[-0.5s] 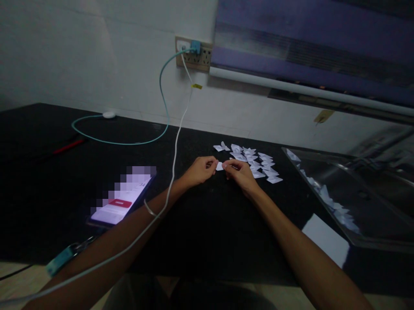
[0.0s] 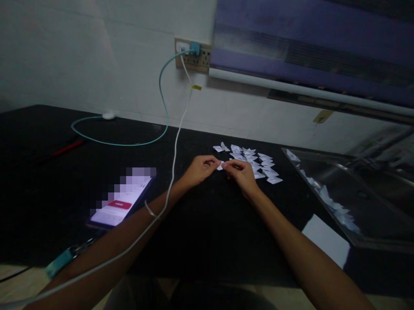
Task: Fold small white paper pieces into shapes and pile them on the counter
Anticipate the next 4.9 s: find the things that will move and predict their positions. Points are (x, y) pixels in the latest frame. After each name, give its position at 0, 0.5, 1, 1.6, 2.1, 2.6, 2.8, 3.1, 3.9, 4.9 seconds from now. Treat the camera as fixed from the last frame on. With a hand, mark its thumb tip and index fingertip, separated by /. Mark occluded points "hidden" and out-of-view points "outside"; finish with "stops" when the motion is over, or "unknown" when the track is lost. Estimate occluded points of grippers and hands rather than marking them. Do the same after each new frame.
left hand: (221, 164)/(221, 167) (219, 153)/(217, 160) (221, 156)/(217, 165) (220, 158)/(219, 170) (222, 160)/(221, 170) (223, 161)/(217, 175) (222, 159)/(216, 173) (221, 157)/(219, 170) (223, 166)/(223, 175) (223, 159)/(219, 167)

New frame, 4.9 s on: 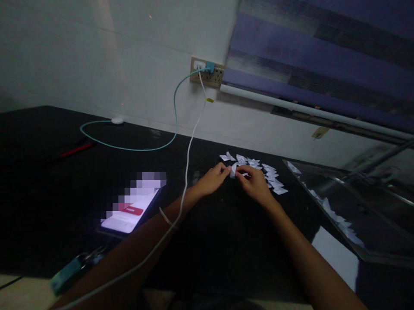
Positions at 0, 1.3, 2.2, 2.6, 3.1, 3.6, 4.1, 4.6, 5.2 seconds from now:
small folded white paper boat: (234, 171) (244, 175) (244, 175) (244, 175) (244, 175) hidden hidden hidden hidden
white paper sheet: (336, 257) (336, 257) (336, 259) (336, 257) (349, 240) (229, 179) (233, 181) (232, 175) (230, 174)
left hand: (232, 168)/(228, 175) (229, 173)/(227, 181) (230, 174)/(226, 182) (229, 173)/(226, 182) (231, 173)/(227, 183) (222, 156)/(228, 176) (232, 165)/(229, 176) unknown
right hand: (236, 173)/(232, 174) (291, 200)/(285, 192) (351, 280)/(337, 261) (347, 285)/(334, 268) (370, 237)/(365, 239) (230, 165)/(224, 165) (231, 169)/(236, 154) (229, 171)/(233, 161) (231, 170)/(232, 167)

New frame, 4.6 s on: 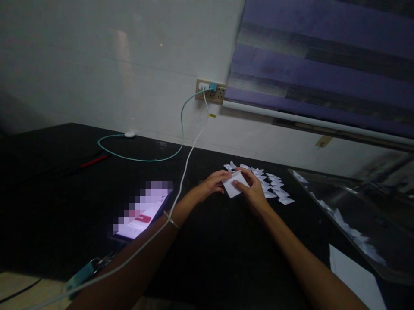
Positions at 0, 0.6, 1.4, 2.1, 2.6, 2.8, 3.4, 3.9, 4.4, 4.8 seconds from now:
right hand: (233, 181)/(237, 171) (235, 180)/(236, 176) (232, 177)/(233, 180) (232, 178)/(233, 186) (232, 179)/(234, 186) (232, 179)/(233, 184) (232, 179)/(233, 186) (233, 180)/(233, 186) (231, 181)/(233, 190) (229, 184)/(231, 192)

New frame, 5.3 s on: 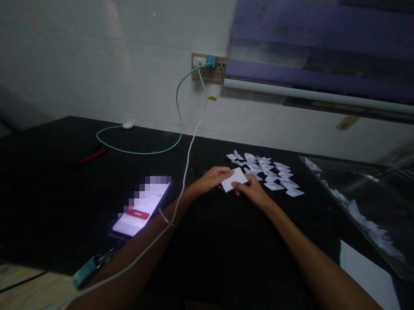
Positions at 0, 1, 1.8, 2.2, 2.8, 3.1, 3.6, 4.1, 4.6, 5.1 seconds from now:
left hand: (236, 172)/(233, 182) (236, 169)/(231, 179) (232, 174)/(231, 174) (233, 177)/(233, 174) (232, 174)/(232, 171) (230, 167)/(231, 170) (235, 171)/(229, 181) (235, 174)/(229, 179) (234, 169)/(228, 179) (237, 174)/(228, 184)
right hand: (230, 183)/(234, 190) (231, 179)/(232, 185) (238, 174)/(241, 180) (239, 173)/(239, 175) (239, 172)/(237, 168) (238, 173)/(235, 169) (240, 169)/(236, 164) (232, 173)/(234, 178) (230, 177)/(236, 181) (231, 173)/(232, 181)

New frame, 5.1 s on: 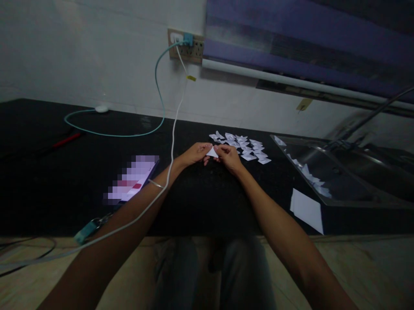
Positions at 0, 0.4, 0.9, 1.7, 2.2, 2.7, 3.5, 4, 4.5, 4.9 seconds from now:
right hand: (213, 146)/(214, 155) (214, 147)/(215, 155) (208, 153)/(213, 140) (208, 154)/(210, 144) (210, 152)/(209, 148) (216, 147)/(215, 149) (216, 145)/(217, 149) (216, 145)/(218, 148) (215, 145)/(220, 143) (214, 146)/(218, 145)

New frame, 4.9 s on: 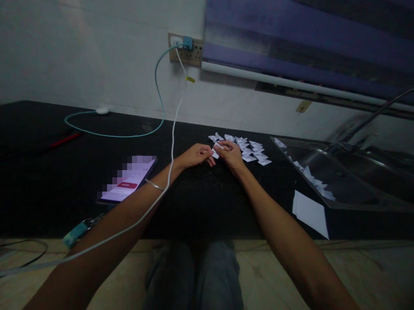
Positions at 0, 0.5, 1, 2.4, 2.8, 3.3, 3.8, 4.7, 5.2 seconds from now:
left hand: (218, 153)/(214, 159) (217, 148)/(213, 157) (213, 145)/(213, 153) (212, 149)/(212, 156) (214, 146)/(211, 153) (212, 147)/(210, 153) (212, 150)/(209, 154) (212, 147)/(210, 154) (210, 147)/(209, 153)
right hand: (214, 146)/(218, 145) (214, 145)/(219, 145) (210, 152)/(210, 151) (215, 146)/(215, 145) (215, 147)/(214, 146) (213, 151)/(210, 152) (212, 152)/(209, 152) (211, 154)/(208, 155) (212, 148)/(212, 151)

